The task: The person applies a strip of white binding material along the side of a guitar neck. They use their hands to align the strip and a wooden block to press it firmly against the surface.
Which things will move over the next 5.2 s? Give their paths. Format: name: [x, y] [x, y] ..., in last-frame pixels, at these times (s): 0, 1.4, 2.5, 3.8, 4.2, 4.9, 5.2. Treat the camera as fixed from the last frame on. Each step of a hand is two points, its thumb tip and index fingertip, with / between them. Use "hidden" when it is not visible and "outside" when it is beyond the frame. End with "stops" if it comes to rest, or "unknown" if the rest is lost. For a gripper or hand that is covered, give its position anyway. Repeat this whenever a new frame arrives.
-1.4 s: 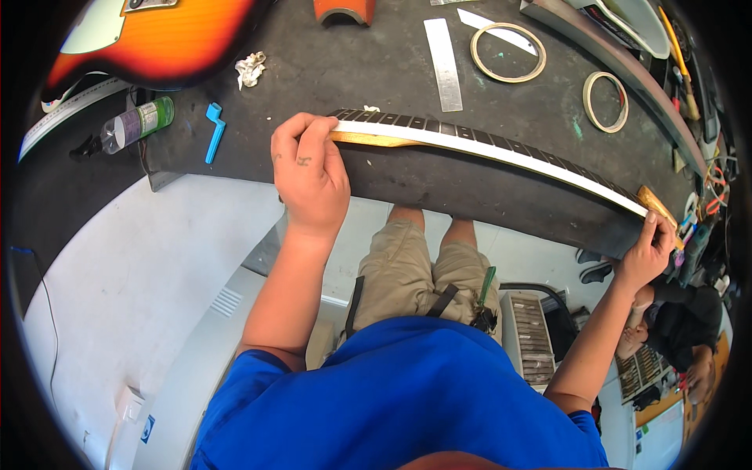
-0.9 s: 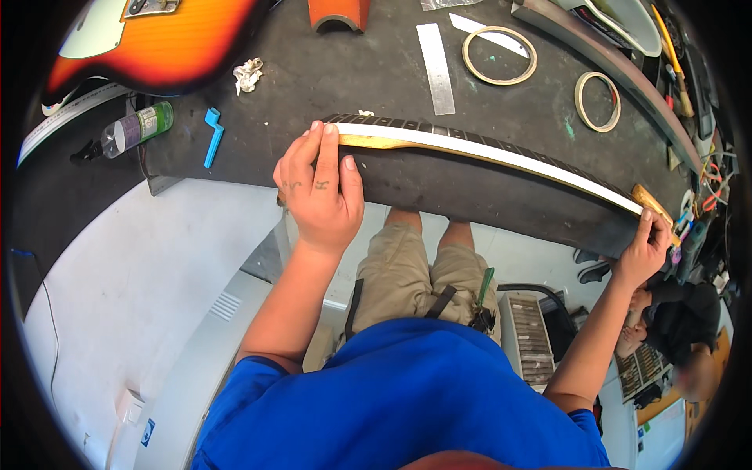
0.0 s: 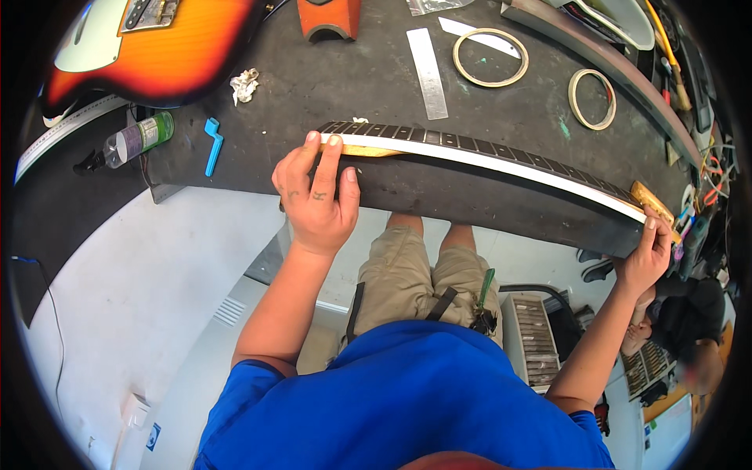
left hand: [343, 170]/[335, 138] [361, 174]/[348, 126] [370, 173]/[356, 130] [378, 176]/[379, 127] [384, 179]/[383, 128] [397, 185]/[402, 126] [412, 192]/[394, 125]

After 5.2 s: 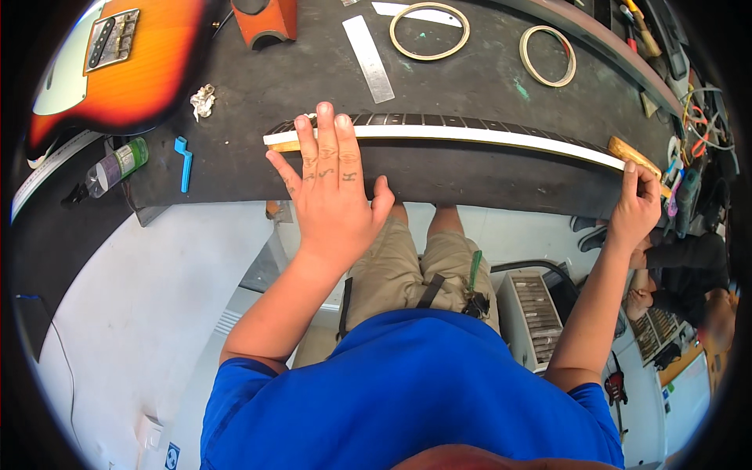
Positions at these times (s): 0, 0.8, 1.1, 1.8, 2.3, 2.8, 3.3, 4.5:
white binding strip: [463, 134] [466, 134] [466, 134] [473, 149] [470, 136] [465, 135] [466, 135] [475, 134]
left hand: [376, 179]/[342, 115] [389, 179]/[356, 111] [376, 175]/[349, 113] [369, 171]/[344, 113] [372, 174]/[346, 111] [385, 174]/[379, 107] [395, 177]/[381, 104] [457, 174]/[473, 101]
right hand: [630, 161]/[628, 167] [630, 160]/[628, 167] [636, 163]/[628, 166] [672, 222]/[668, 206] [638, 169]/[632, 166] [629, 160]/[627, 167] [626, 161]/[625, 167] [620, 161]/[621, 170]

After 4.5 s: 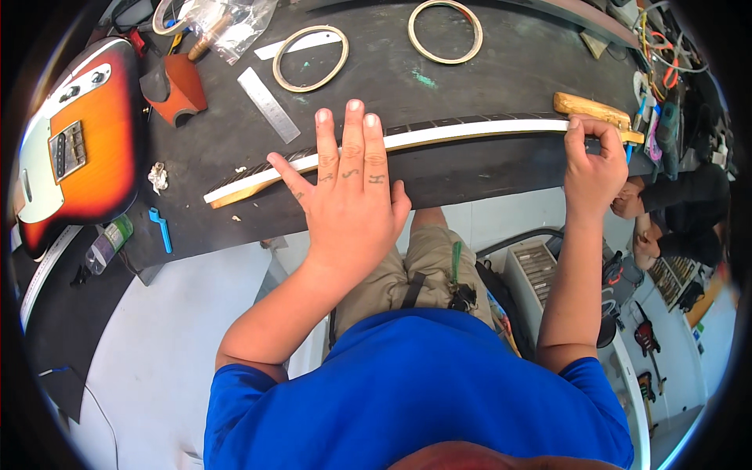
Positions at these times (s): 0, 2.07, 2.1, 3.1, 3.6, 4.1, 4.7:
white binding strip: [391, 141] [396, 137] [394, 137] [382, 125] [390, 129] [391, 130] [397, 132]
wooden guitar neck: [417, 133] [417, 133] [417, 133] [414, 130] [423, 133] [423, 130] [433, 131]
left hand: [388, 184]/[369, 113] [511, 141]/[537, 105] [512, 140]/[537, 105] [518, 141]/[561, 116] [550, 148]/[559, 121] [513, 151]/[532, 108] [298, 168]/[255, 144]
right hand: [572, 118]/[577, 127] [560, 118]/[568, 126] [560, 117]/[568, 126] [551, 146]/[577, 119] [559, 139]/[577, 112] [545, 143]/[564, 113] [545, 144]/[556, 127]

